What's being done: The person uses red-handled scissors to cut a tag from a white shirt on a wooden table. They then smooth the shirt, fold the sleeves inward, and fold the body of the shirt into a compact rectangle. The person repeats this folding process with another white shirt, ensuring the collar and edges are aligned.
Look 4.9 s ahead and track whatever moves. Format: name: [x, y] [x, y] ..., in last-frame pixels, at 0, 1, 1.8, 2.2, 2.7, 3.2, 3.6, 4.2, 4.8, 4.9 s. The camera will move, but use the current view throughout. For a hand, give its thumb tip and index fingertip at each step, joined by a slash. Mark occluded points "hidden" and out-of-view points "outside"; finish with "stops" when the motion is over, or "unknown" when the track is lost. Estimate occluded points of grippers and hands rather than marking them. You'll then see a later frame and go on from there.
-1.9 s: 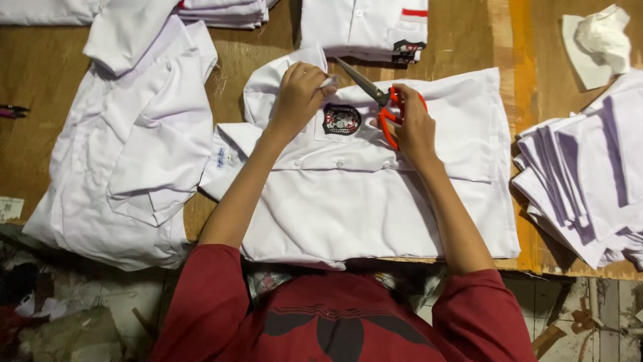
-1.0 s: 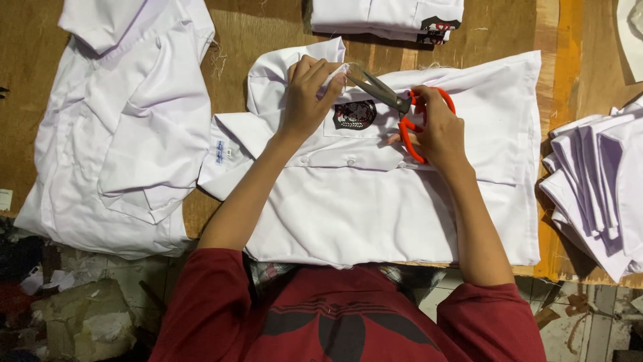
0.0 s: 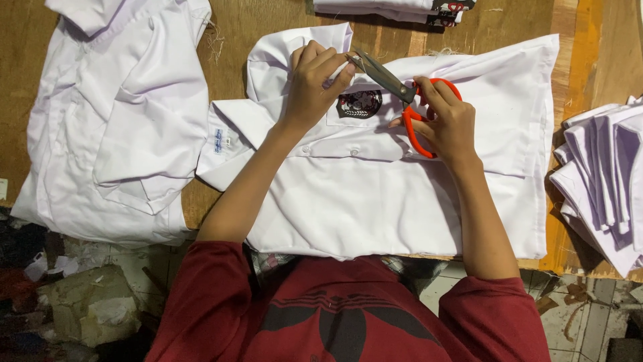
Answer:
red-handled scissors: [409, 96] [418, 92] [521, 125] [600, 85] [492, 82] [493, 101] [508, 92] stops
white short-sleeved shirt with pocket badge: [382, 154] [378, 156] [372, 157] [384, 165] [373, 170] [379, 171] [373, 165] stops
left hand: [353, 66]/[349, 68] [352, 65]/[357, 52] [447, 80]/[442, 46] [402, 118]/[418, 139] [391, 139]/[417, 137] [398, 132]/[409, 121] [362, 107]/[366, 93] [362, 100]/[363, 99] [304, 36]/outside [290, 31]/[254, 21]
right hand: [388, 122]/[413, 86] [402, 113]/[424, 80] [502, 137]/[531, 106] [572, 104]/[622, 58] [497, 98]/[490, 65] [499, 105]/[499, 80] [403, 131]/[402, 127] [404, 87]/[396, 76] [437, 120]/[443, 71] [419, 170]/[445, 83]

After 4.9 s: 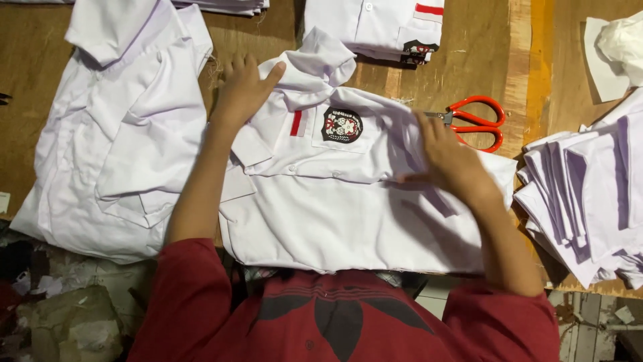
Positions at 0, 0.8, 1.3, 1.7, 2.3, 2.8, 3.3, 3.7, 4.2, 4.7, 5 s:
left hand: [282, 64]/[250, 55] [264, 60]/[251, 63] [259, 96]/[250, 61] [285, 56]/[274, 12] [254, 18]/outside [248, 143]/[239, 131] [246, 99]/[228, 130] [233, 71]/[230, 86] [257, 74]/[239, 72] [305, 123]/[309, 95] [305, 125]/[302, 87]
right hand: [396, 187]/[417, 111] [492, 69]/[506, 54] [325, 85]/[347, 30] [323, 81]/[331, 55] [332, 35]/[341, 26] [292, 149]/[285, 120] [279, 159]/[265, 139] [240, 215]/[225, 182] [250, 190]/[236, 156] [343, 113]/[341, 82] [403, 107]/[404, 82]

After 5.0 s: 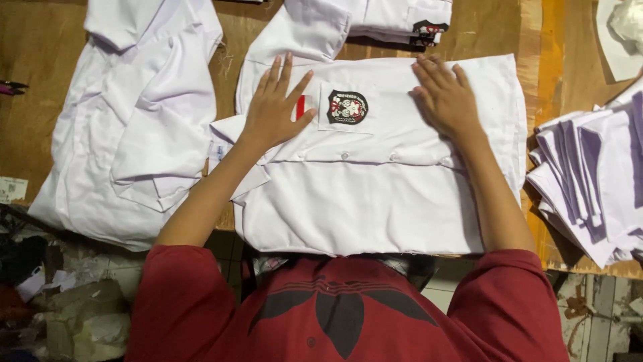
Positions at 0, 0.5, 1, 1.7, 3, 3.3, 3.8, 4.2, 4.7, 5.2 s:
left hand: [315, 109]/[312, 70] [306, 96]/[306, 65] [330, 78]/[338, 56] [343, 110]/[358, 84] [359, 163]/[366, 160] [350, 177]/[367, 166] [299, 211]/[305, 186] [231, 183]/[218, 175] [233, 175]/[223, 167] [221, 198]/[199, 194]
right hand: [413, 87]/[413, 63] [509, 65]/[517, 83] [533, 54]/[529, 51] [444, 114]/[445, 86] [488, 167]/[478, 152] [493, 168]/[481, 149] [339, 220]/[328, 196] [310, 220]/[300, 214] [262, 264]/[236, 238] [261, 154]/[252, 145]

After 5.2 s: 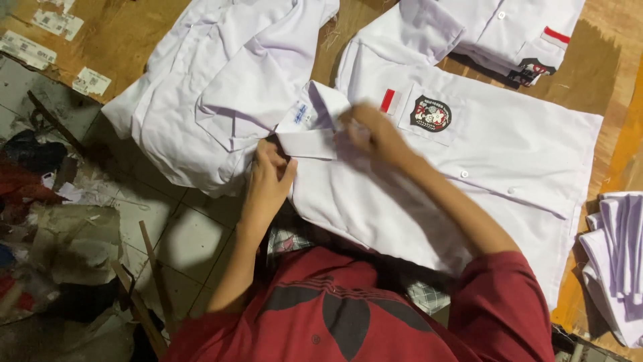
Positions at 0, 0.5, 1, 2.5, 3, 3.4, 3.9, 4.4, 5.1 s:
white short-sleeved shirt with pocket badge: [440, 169] [430, 171] [431, 194] [456, 175] [439, 171] [448, 168] stops
left hand: [294, 159]/[272, 149] [298, 156]/[297, 152] [325, 134]/[341, 107] [375, 223]/[388, 235] [366, 160]/[359, 159] [366, 150]/[360, 141] [346, 119]/[345, 123] [316, 92]/[293, 60] [393, 172]/[409, 150]
right hand: [346, 131]/[340, 120] [351, 66]/[373, 68] [504, 192]/[552, 200] [548, 178]/[548, 170] [525, 206]/[539, 184] [524, 233]/[525, 239] [569, 224]/[578, 234] [589, 226]/[617, 228] [576, 249]/[561, 248]

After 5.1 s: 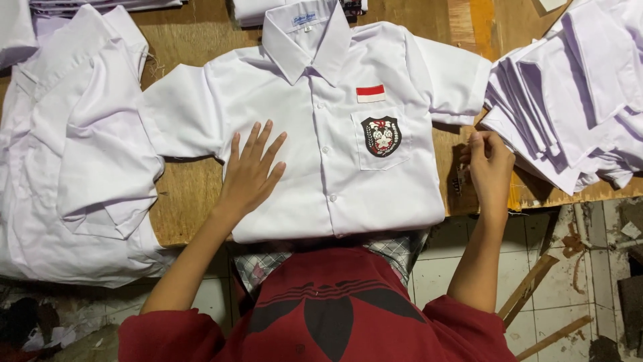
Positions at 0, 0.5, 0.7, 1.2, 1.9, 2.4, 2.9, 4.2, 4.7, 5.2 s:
white short-sleeved shirt with pocket badge: [323, 133] [323, 133] [323, 133] [323, 133] [321, 132] [319, 131] [314, 135] [311, 142] stops
left hand: [284, 163]/[287, 134] [303, 164]/[316, 136] [331, 158]/[349, 129] [343, 147]/[359, 118] [420, 64]/[423, 32] [404, 69]/[405, 34] [393, 76]/[389, 39] [328, 31]/[319, 42] [324, 31]/[319, 40] [326, 31]/[320, 34]
right hand: [475, 135]/[464, 141] [380, 175]/[379, 162] [394, 173]/[397, 177] [411, 112]/[408, 108] [464, 87]/[469, 71] [485, 90]/[501, 45] [457, 92]/[470, 64] [339, 39]/[337, 33] [343, 22]/[350, 40] [343, 32]/[344, 34]

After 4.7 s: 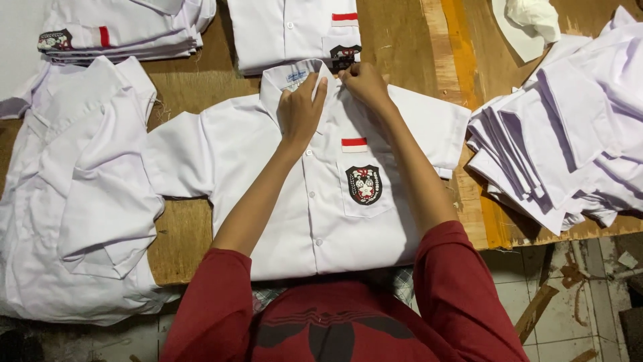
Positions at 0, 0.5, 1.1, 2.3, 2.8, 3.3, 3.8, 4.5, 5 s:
left hand: [323, 81]/[319, 88] [325, 81]/[320, 83] [328, 67]/[321, 67] [378, 113]/[383, 89] [333, 126]/[342, 112] [217, 112]/[197, 112] [186, 111]/[184, 116] [154, 138]/[141, 129] [155, 175]/[90, 163]
right hand: [341, 70]/[348, 85] [341, 80]/[342, 81] [344, 87]/[352, 83] [383, 120]/[386, 94] [399, 119]/[397, 94] [242, 103]/[238, 91] [246, 113]/[227, 89] [233, 139]/[223, 109] [202, 170]/[180, 151]

